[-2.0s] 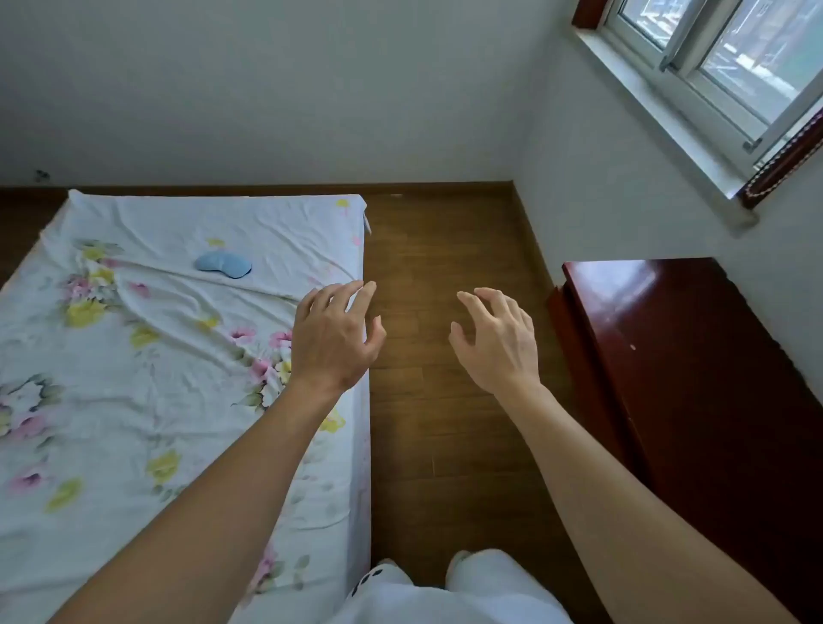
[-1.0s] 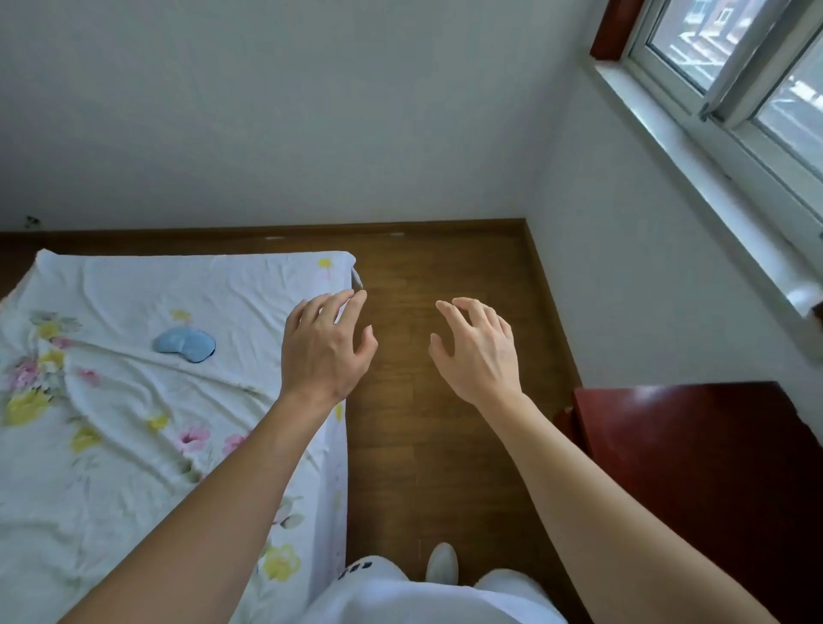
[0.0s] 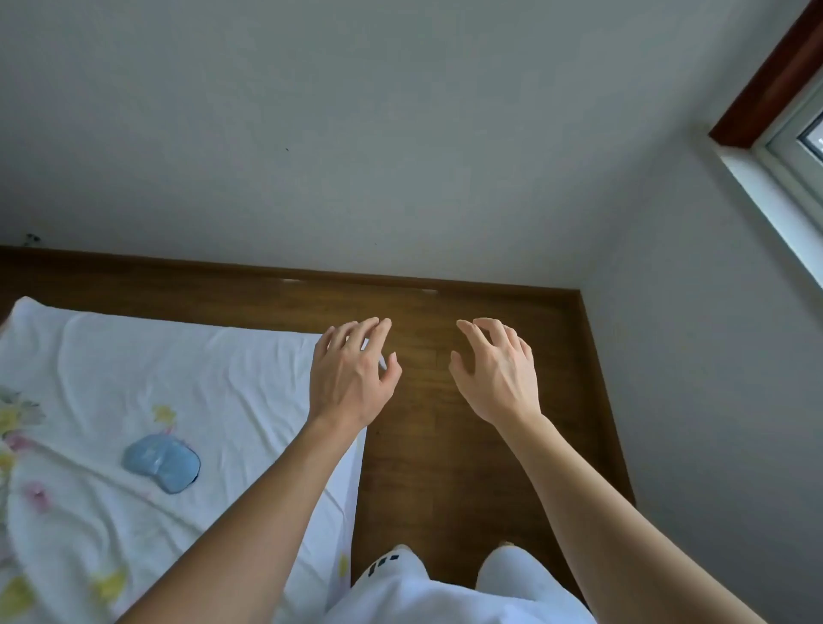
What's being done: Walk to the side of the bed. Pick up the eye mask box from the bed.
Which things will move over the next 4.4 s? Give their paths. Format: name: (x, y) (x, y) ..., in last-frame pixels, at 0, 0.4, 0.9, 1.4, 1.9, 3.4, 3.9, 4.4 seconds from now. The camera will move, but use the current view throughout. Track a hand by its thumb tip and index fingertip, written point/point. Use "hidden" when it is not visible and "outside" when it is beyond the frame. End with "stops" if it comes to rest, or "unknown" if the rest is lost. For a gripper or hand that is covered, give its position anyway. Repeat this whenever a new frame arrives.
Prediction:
left hand: (387, 357)/(379, 329) (385, 286)/(375, 267) (398, 188)/(381, 179) (318, 168)/(301, 166) (211, 199)/(194, 208) (184, 389)/(163, 413) (182, 449)/(161, 473) (172, 455)/(167, 456)
right hand: (456, 355)/(465, 326) (436, 278)/(440, 257) (430, 187)/(427, 172) (343, 155)/(334, 146) (226, 179)/(210, 175) (140, 376)/(127, 399) (169, 437)/(144, 468) (136, 445)/(136, 451)

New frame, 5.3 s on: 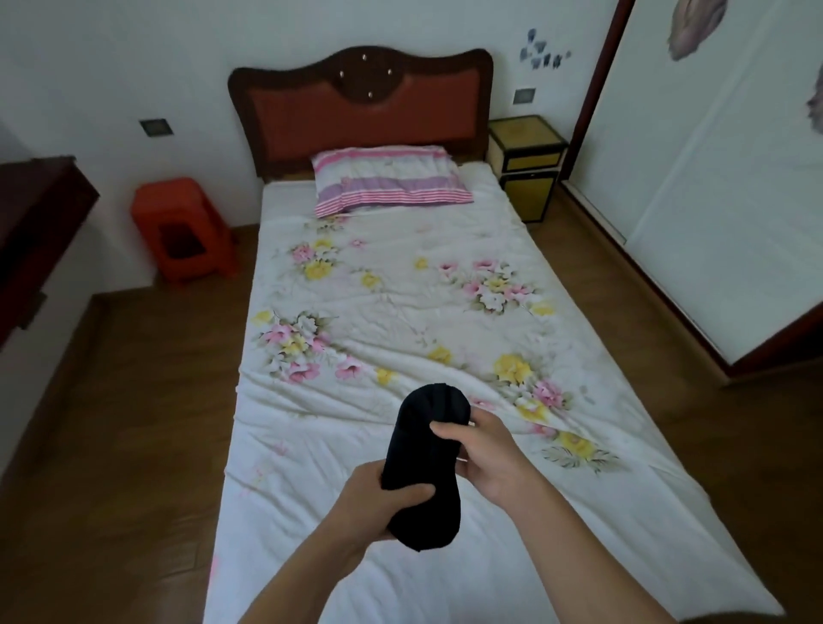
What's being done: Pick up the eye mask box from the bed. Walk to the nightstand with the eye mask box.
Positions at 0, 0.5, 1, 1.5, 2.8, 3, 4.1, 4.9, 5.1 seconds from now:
light blue eye mask: (423, 463) (431, 482) (421, 496) (443, 522) outside outside outside outside outside
left hand: (436, 494)/(431, 478) (434, 484)/(438, 475) (395, 456)/(438, 472) (453, 542)/(443, 500) outside outside outside outside outside
right hand: (429, 433)/(427, 417) (442, 455)/(419, 441) (485, 515)/(421, 508) (510, 515)/(501, 482) outside outside outside outside outside

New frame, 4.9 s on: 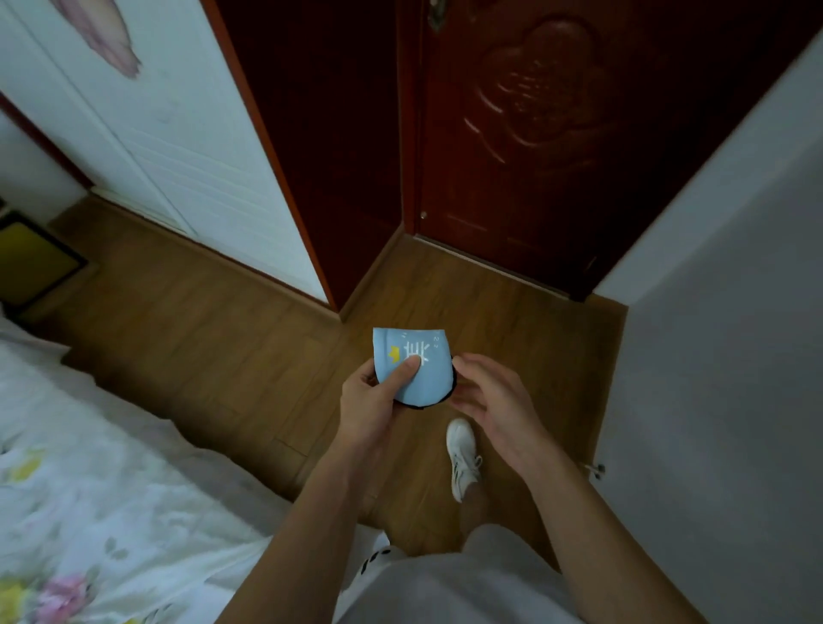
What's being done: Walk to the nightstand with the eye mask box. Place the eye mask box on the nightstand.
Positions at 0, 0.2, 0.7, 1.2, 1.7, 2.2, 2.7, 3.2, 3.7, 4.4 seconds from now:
light blue eye mask: (413, 367) (389, 288) (291, 244) (104, 247) outside outside outside outside outside outside
left hand: (417, 361)/(412, 356) (392, 281)/(386, 284) (291, 230)/(287, 247) (98, 235)/(105, 249) outside outside outside outside outside outside
right hand: (452, 365)/(443, 361) (418, 275)/(412, 275) (312, 225)/(306, 232) (109, 214)/(126, 231) outside/(1, 194) outside outside outside outside outside

